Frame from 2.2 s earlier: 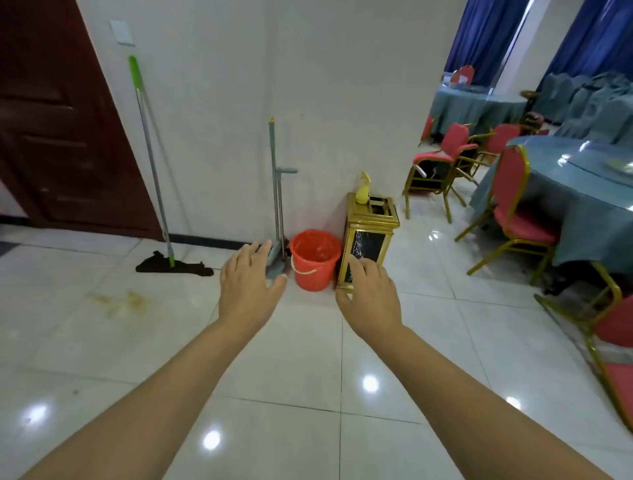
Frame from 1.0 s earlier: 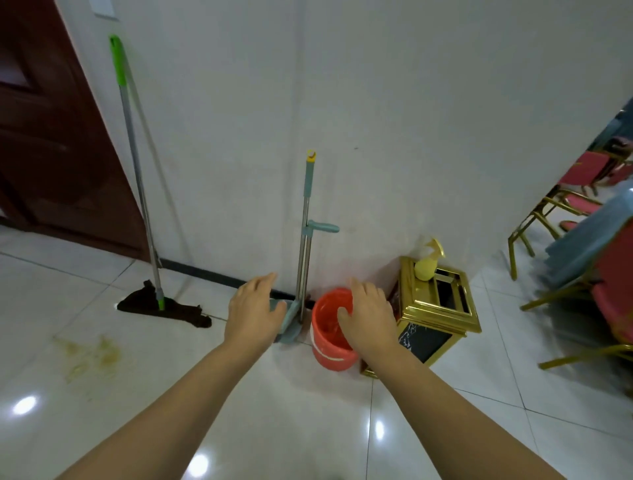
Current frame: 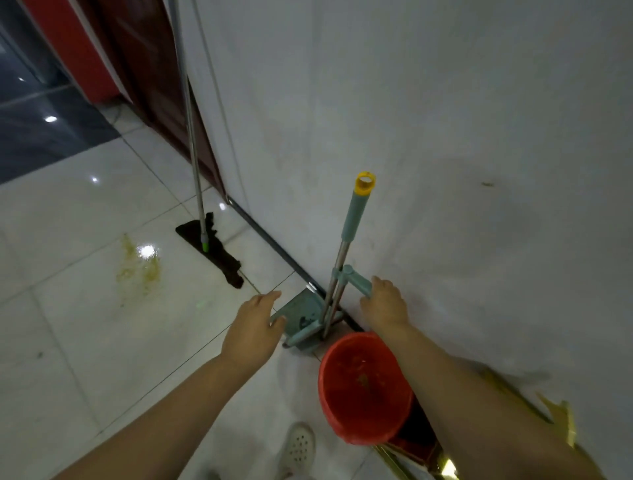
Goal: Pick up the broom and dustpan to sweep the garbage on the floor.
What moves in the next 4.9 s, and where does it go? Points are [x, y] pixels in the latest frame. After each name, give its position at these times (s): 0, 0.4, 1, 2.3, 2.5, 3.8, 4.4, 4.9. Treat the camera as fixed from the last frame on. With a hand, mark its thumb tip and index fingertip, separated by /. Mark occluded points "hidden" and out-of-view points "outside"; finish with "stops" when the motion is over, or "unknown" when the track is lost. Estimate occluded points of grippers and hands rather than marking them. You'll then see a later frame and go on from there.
teal broom with yellow handle tip: [340, 259] [306, 265] [219, 291] outside outside outside outside outside
teal long-handled dustpan: [306, 317] [293, 313] [207, 370] outside outside outside outside outside
left hand: [281, 312]/[277, 287] [263, 317]/[255, 294] [202, 323]/[205, 336] outside outside outside outside outside
right hand: [366, 297]/[372, 284] [319, 301]/[323, 298] [201, 357]/[205, 348] outside outside outside outside outside

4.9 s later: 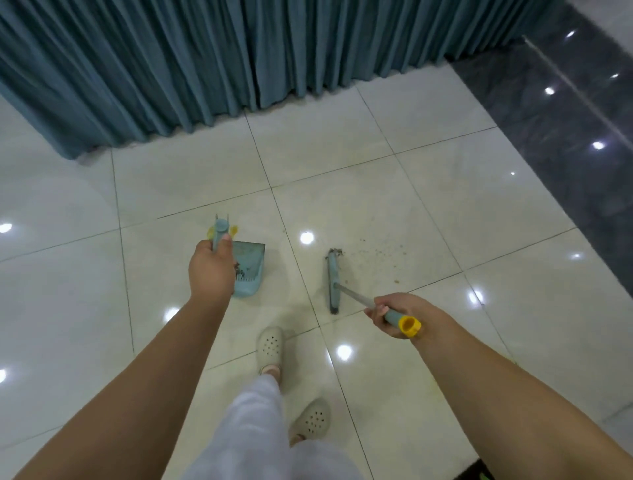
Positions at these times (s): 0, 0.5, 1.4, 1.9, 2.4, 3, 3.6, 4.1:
teal broom with yellow handle tip: [357, 296] [266, 247] [305, 198] [235, 241] [288, 229] [347, 205] [264, 134] [328, 142]
teal long-handled dustpan: [244, 265] [215, 175] [214, 130] [188, 142] [200, 174] [251, 165] [209, 84] [254, 62]
left hand: [222, 233]/[226, 248] [200, 146]/[202, 164] [206, 107]/[206, 123] [174, 121]/[175, 136] [186, 146]/[188, 165] [238, 137]/[237, 156] [215, 71]/[211, 87] [261, 58]/[254, 70]
right hand: [374, 305]/[369, 309] [280, 256]/[276, 261] [319, 208]/[314, 212] [255, 248]/[251, 256] [307, 235]/[304, 239] [364, 212]/[361, 211] [276, 141]/[273, 142] [345, 148]/[338, 154]

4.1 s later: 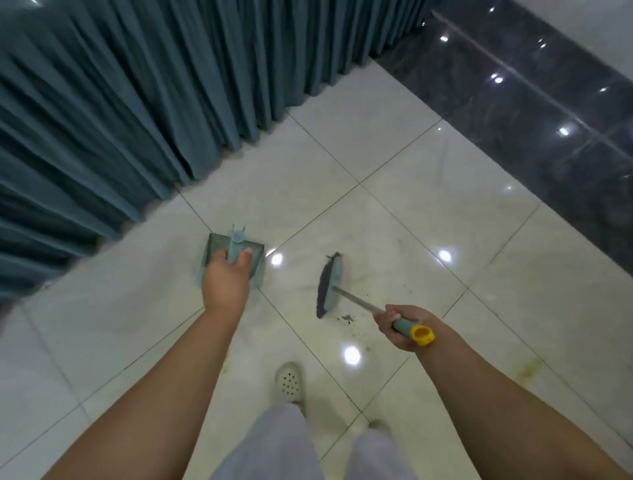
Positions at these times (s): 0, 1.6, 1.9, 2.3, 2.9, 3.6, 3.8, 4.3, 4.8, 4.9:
teal broom with yellow handle tip: [358, 301] [416, 300] [431, 259] [430, 207] [481, 278] [538, 262] [521, 270] [487, 309] [506, 353] [520, 360]
teal long-handled dustpan: [235, 253] [361, 214] [383, 206] [404, 193] [465, 216] [498, 207] [487, 204] [484, 215] [490, 237] [491, 243]
small pile of crumbs and dirt: [351, 319] [351, 319] [351, 319] [351, 319] [351, 319] [351, 319] [351, 319] [400, 303] [465, 301] [484, 302]
left hand: [243, 247]/[238, 261] [362, 212]/[355, 228] [385, 213]/[376, 226] [407, 202]/[405, 216] [464, 215]/[454, 230] [492, 206]/[484, 217] [483, 209]/[475, 220] [487, 213]/[473, 227] [497, 232]/[482, 244] [494, 236]/[482, 247]
right hand: [386, 310]/[378, 315] [446, 323]/[439, 317] [452, 281]/[446, 280] [446, 217]/[436, 216] [497, 302]/[489, 297] [532, 273]/[525, 276] [515, 281]/[510, 286] [495, 348]/[485, 347] [519, 402]/[509, 395] [529, 402]/[522, 395]

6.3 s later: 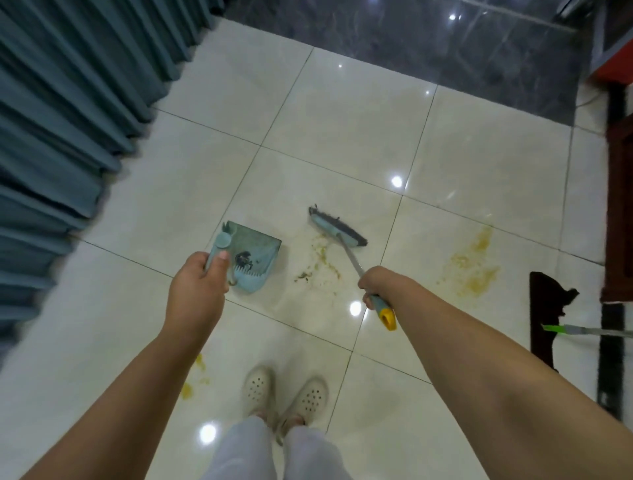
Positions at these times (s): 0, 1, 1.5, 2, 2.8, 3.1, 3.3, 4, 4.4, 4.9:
teal broom with yellow handle tip: [353, 260] [340, 347] [267, 358] [229, 354] [198, 313] [236, 339] [251, 353] [314, 308] [353, 303] [335, 384]
teal long-handled dustpan: [247, 256] [174, 298] [113, 318] [64, 328] [32, 319] [75, 324] [107, 331] [191, 377] [254, 389] [271, 407]
small pile of crumbs and dirt: [316, 263] [248, 320] [202, 324] [154, 337] [307, 282] [307, 282] [307, 282] [307, 282] [307, 282] [299, 310]
left hand: [220, 250]/[222, 273] [158, 281]/[155, 307] [92, 302]/[89, 329] [38, 311]/[49, 334] [34, 315]/[44, 335] [72, 315]/[76, 335] [99, 317]/[95, 342] [184, 340]/[181, 365] [225, 367]/[230, 386] [239, 376]/[241, 396]
right hand: [363, 287]/[365, 290] [353, 391]/[357, 395] [264, 383]/[262, 387] [236, 379]/[231, 382] [232, 320]/[214, 323] [274, 349]/[249, 355] [289, 368]/[271, 371] [333, 330]/[329, 340] [358, 323]/[363, 322] [367, 405]/[368, 405]

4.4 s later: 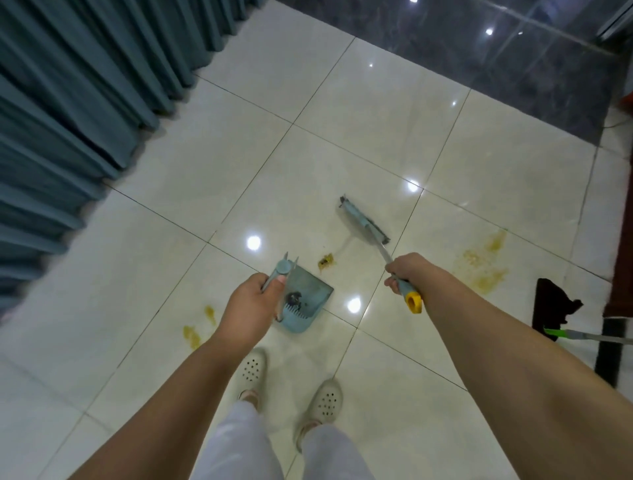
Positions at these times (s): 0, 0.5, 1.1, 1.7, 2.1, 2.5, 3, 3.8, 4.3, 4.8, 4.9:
teal broom with yellow handle tip: [384, 253] [361, 318] [363, 315] [350, 305] [341, 340] [333, 321] [306, 374] [282, 366] [286, 434] [274, 474] outside
teal long-handled dustpan: [300, 297] [311, 316] [305, 340] [298, 354] [285, 360] [268, 372] [235, 407] [190, 455] outside outside outside
small pile of crumbs and dirt: [325, 261] [321, 276] [307, 331] [296, 349] [281, 358] [263, 368] [229, 406] [184, 455] outside outside outside
left hand: [278, 273]/[278, 293] [288, 283]/[285, 304] [265, 337]/[265, 357] [250, 356]/[251, 377] [245, 363]/[245, 381] [227, 384]/[231, 403] [207, 413]/[209, 435] [169, 472]/outside outside outside outside
right hand: [387, 270]/[390, 274] [390, 337]/[389, 341] [379, 332]/[380, 335] [375, 324]/[378, 328] [376, 348]/[378, 357] [360, 332]/[363, 340] [344, 382]/[345, 388] [314, 392]/[315, 393] [324, 462]/[321, 472] outside outside

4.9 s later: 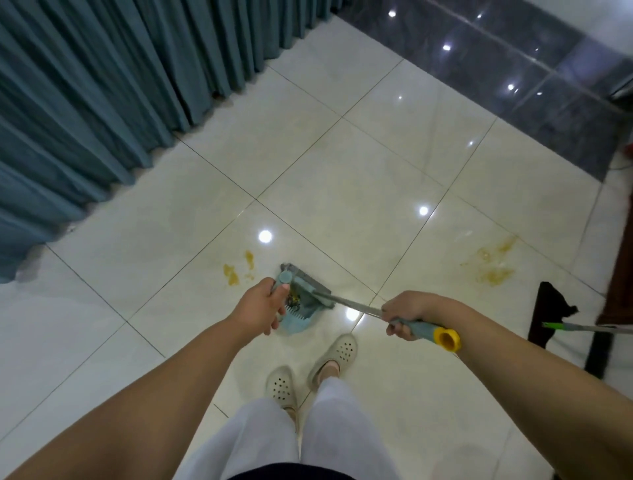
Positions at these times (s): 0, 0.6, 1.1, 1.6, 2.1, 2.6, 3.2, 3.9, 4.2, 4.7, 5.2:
teal broom with yellow handle tip: [356, 306] [346, 318] [359, 313] [367, 402] outside outside hidden outside hidden hidden hidden
teal long-handled dustpan: [300, 304] [290, 317] [287, 330] [311, 396] outside outside outside outside outside outside outside
small pile of crumbs and dirt: [294, 300] [285, 312] [281, 327] [305, 388] outside outside outside hidden hidden hidden hidden
left hand: [286, 283]/[282, 298] [274, 302]/[269, 320] [269, 310]/[266, 328] [308, 349]/[301, 380] outside outside outside outside outside outside outside
right hand: [388, 321]/[387, 325] [369, 338]/[370, 344] [377, 335]/[378, 340] [394, 439]/[389, 437] outside outside unknown

